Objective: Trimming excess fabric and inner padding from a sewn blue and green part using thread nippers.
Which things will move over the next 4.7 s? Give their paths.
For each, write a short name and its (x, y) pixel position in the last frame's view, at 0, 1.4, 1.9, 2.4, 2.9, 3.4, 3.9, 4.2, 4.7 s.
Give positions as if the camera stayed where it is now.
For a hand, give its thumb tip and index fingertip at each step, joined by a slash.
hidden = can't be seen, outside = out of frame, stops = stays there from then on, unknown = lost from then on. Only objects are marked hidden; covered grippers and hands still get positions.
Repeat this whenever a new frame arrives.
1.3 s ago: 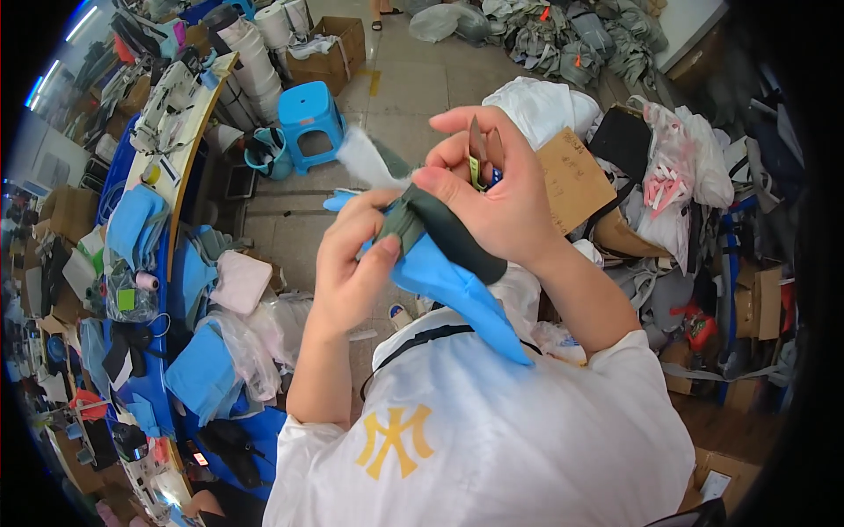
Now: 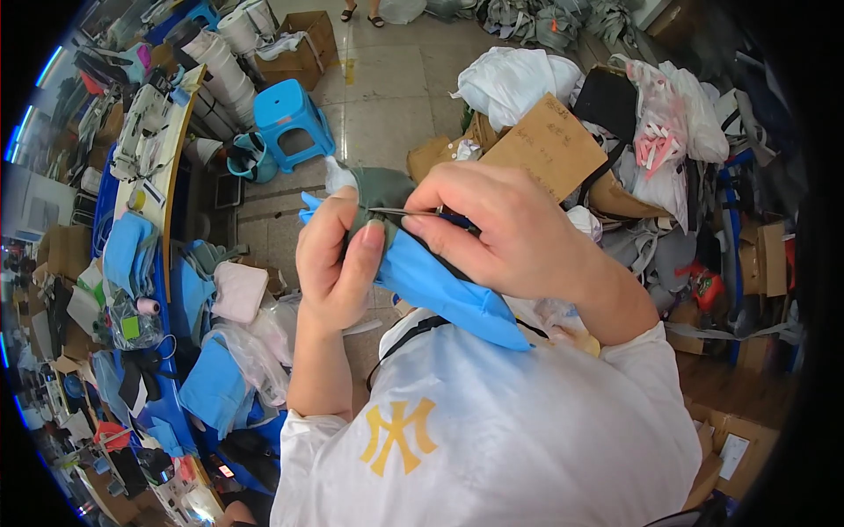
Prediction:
sewn blue and green fabric part: (409, 263) (505, 223) (514, 233) (499, 221) (493, 213) (512, 202) (501, 202) (498, 204) (505, 218)
thread nippers: (433, 213) (569, 171) (588, 183) (531, 188) (526, 170) (553, 136) (568, 121) (536, 161) (536, 178)
left hand: (374, 229)/(373, 227) (481, 200)/(475, 200) (492, 179)/(476, 195) (489, 183)/(481, 169) (486, 179)/(465, 180) (486, 184)/(470, 184) (477, 157)/(449, 170) (476, 159)/(455, 165) (494, 184)/(454, 184)
right hand: (423, 226)/(433, 215) (526, 166)/(553, 125) (561, 166)/(577, 161) (525, 194)/(533, 193) (516, 175)/(526, 179) (516, 148)/(538, 87) (544, 130)/(559, 112) (534, 171)/(545, 167) (528, 187)/(538, 182)

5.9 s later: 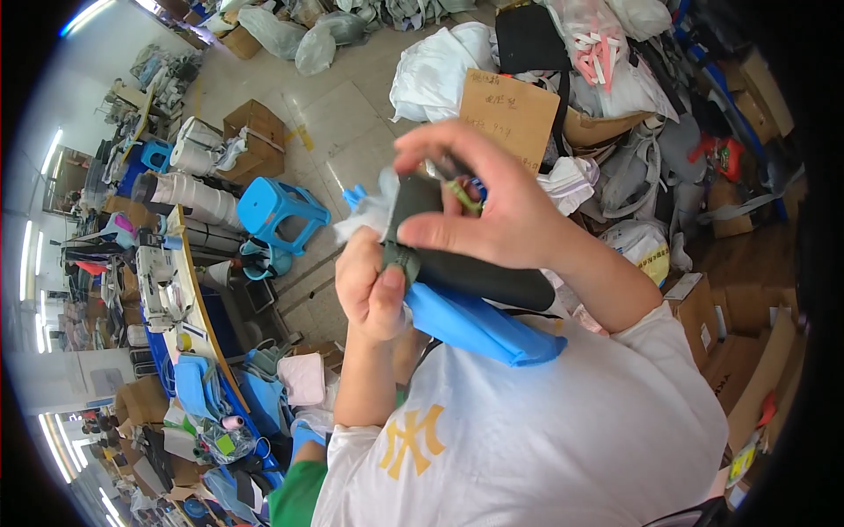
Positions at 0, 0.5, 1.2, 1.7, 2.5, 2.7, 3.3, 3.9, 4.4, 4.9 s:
sewn blue and green fabric part: (442, 281) (426, 268) (418, 285) (413, 288) (409, 296) (410, 302) (418, 307) (423, 301) (405, 310) (438, 298)
thread nippers: (458, 182) (439, 177) (414, 241) (407, 247) (400, 252) (398, 256) (408, 227) (398, 193) (391, 275) (384, 206)
left hand: (394, 276)/(394, 253) (389, 245)/(388, 254) (371, 257)/(363, 275) (369, 265)/(362, 279) (352, 275)/(358, 280) (351, 273)/(353, 289) (375, 302)/(372, 307) (367, 290)/(368, 301) (362, 290)/(363, 298) (405, 288)/(395, 296)
right hand: (423, 218)/(412, 154) (398, 204)/(396, 153) (417, 253)/(423, 242) (412, 260)/(417, 248) (397, 265)/(401, 253) (389, 265)/(393, 254) (370, 260)/(353, 216) (369, 229)/(384, 190) (400, 284)/(403, 274) (385, 245)/(388, 221)

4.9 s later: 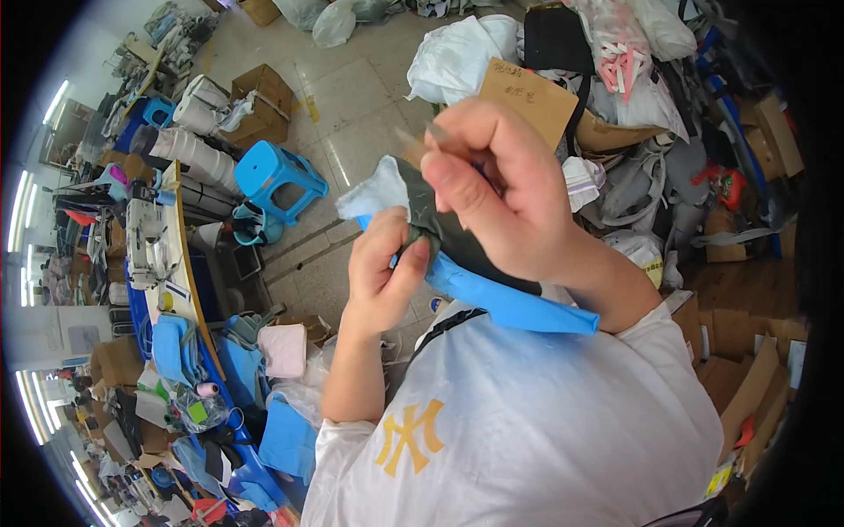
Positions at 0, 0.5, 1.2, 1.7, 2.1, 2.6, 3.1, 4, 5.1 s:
sewn blue and green fabric part: (455, 263) (455, 238) (421, 251) (422, 255) (439, 249) (436, 242) (455, 245) (444, 235) (412, 228)
thread nippers: (429, 148) (465, 129) (424, 202) (421, 204) (445, 176) (459, 135) (496, 137) (499, 148) (472, 185)
left hand: (421, 249)/(409, 258) (419, 250)/(402, 251) (382, 219)/(375, 236) (385, 226)/(373, 241) (403, 236)/(380, 248) (399, 234)/(387, 235) (384, 234)/(357, 195) (375, 224)/(309, 183) (398, 233)/(382, 237)
right hand: (425, 188)/(429, 164) (419, 144)/(429, 116) (425, 211)/(432, 197) (419, 210)/(426, 202) (414, 202)/(410, 153) (416, 158)/(418, 126) (446, 155)/(449, 124) (446, 165)/(449, 138) (430, 208)/(443, 175)

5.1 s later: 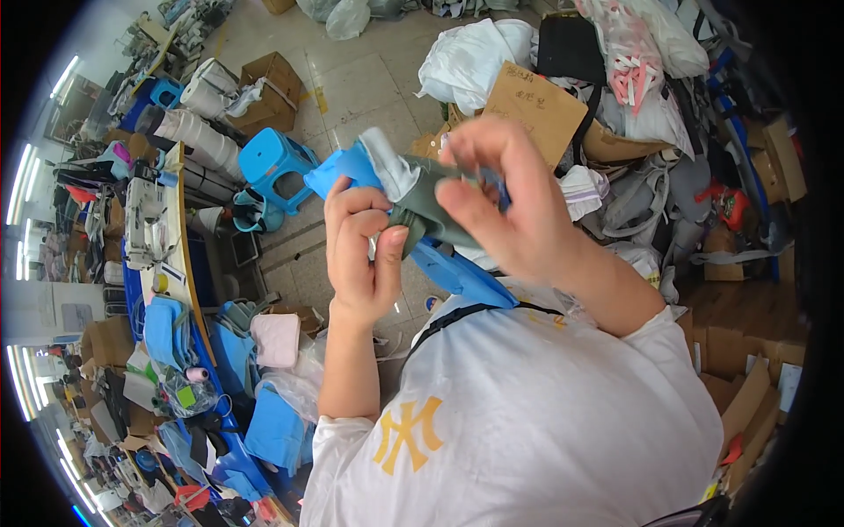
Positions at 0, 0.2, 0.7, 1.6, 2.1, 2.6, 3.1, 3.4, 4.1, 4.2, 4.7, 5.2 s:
sewn blue and green fabric part: (419, 221) (409, 221) (413, 226) (424, 214) (415, 227) (439, 206) (424, 207) (444, 213) (385, 253) (371, 271) (302, 395) (304, 431)
thread nippers: (485, 182) (437, 230) (446, 220) (483, 196) (469, 133) (472, 126) (468, 107) (490, 115) (411, 179) (409, 191) (328, 357) (276, 356)
left hand: (405, 225)/(388, 228) (403, 223)/(383, 223) (417, 231)/(393, 228) (409, 211)/(394, 208) (402, 245)/(387, 245) (365, 230)/(280, 157) (375, 209)/(358, 207) (387, 215)/(368, 218) (309, 268)/(304, 270) (292, 294)/(287, 294) (261, 425)/(258, 423) (262, 454)/(266, 459)
right hand: (442, 201)/(457, 169) (437, 240)/(454, 229) (441, 232)/(461, 221) (467, 187)/(474, 175) (414, 164)/(409, 103) (426, 167)/(411, 96) (432, 124)/(421, 82) (450, 121)/(454, 85) (393, 196)/(381, 164) (386, 206)/(374, 175) (325, 392)/(281, 365) (266, 372)/(235, 356)

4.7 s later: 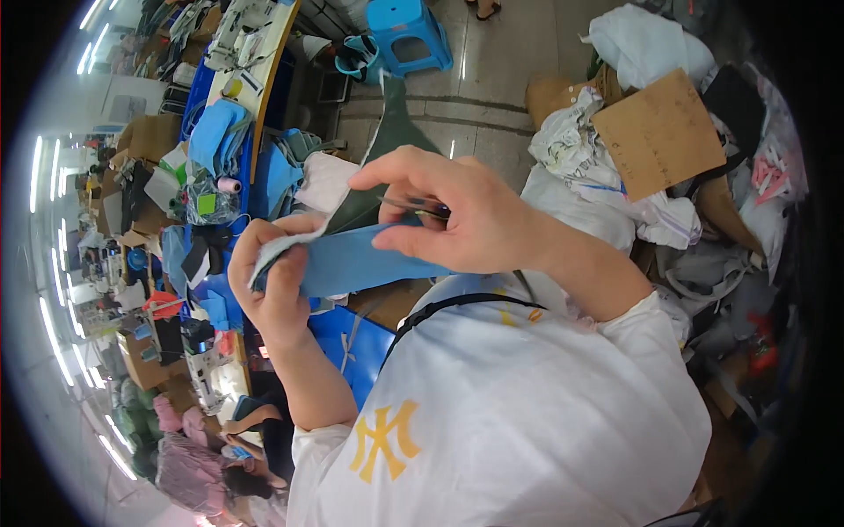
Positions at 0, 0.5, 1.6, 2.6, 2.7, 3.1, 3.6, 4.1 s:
sewn blue and green fabric part: (359, 237) (330, 281) (307, 269) (328, 267) (330, 264) (313, 288) (317, 321) (330, 298)
thread nippers: (422, 207) (364, 173) (317, 253) (374, 231) (351, 188) (388, 196) (324, 266) (345, 188)
left hand: (290, 250)/(286, 247) (266, 286)/(266, 293) (257, 259)/(261, 269) (281, 280)/(288, 279) (277, 287)/(284, 286) (238, 320)/(256, 323) (246, 347)/(257, 350) (265, 365)/(270, 346)
right hand: (392, 245)/(362, 188) (334, 189)/(308, 154) (324, 273)/(312, 249) (338, 246)/(330, 220) (356, 205)/(340, 200) (354, 239)/(363, 203) (303, 285)/(287, 258) (318, 217)/(308, 180)

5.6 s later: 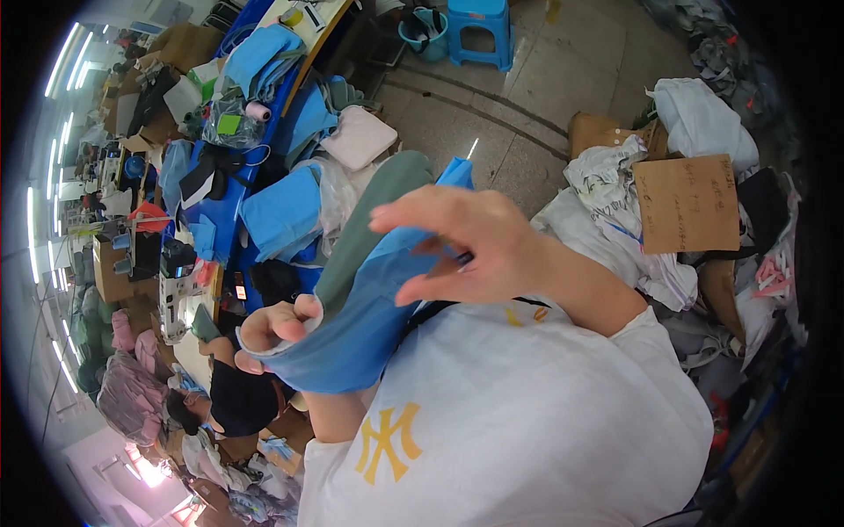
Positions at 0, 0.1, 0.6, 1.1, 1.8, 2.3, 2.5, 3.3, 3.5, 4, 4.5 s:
sewn blue and green fabric part: (363, 290) (363, 288) (369, 269) (357, 274) (355, 265) (356, 263) (351, 265) (389, 325) (397, 330) (391, 304) (410, 328)
thread nippers: (448, 250) (427, 258) (505, 158) (451, 198) (482, 237) (522, 124) (514, 139) (415, 258) (401, 279) (394, 217) (350, 284)
left hand: (251, 369)/(262, 376) (252, 366)/(261, 374) (233, 345)/(251, 347) (236, 329)/(250, 323) (214, 313)/(239, 307) (217, 320)/(223, 308) (218, 334)/(221, 322) (349, 420)/(340, 407) (392, 437)/(376, 423) (435, 430)/(411, 417) (445, 437)/(427, 419)
right hand: (406, 264)/(385, 205) (390, 264)/(366, 223) (458, 162)/(465, 123) (421, 197)/(414, 161) (421, 234)/(452, 170) (492, 122)/(494, 109) (481, 137)/(487, 118) (397, 298)/(384, 264) (388, 312)/(372, 282) (378, 238)/(361, 227) (358, 304)/(320, 274)

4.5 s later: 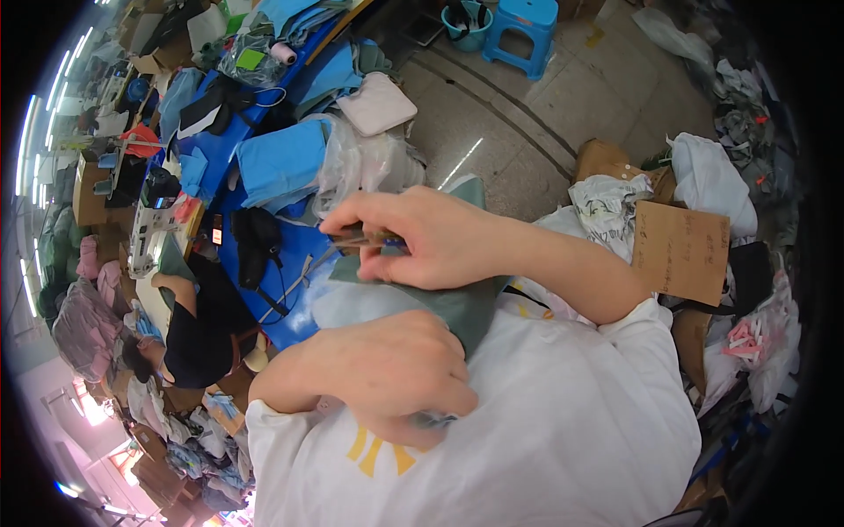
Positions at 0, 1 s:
sewn blue and green fabric part: (429, 300) (442, 290)
thread nippers: (369, 240) (406, 221)
right hand: (372, 264)/(338, 222) (400, 255)/(377, 223)

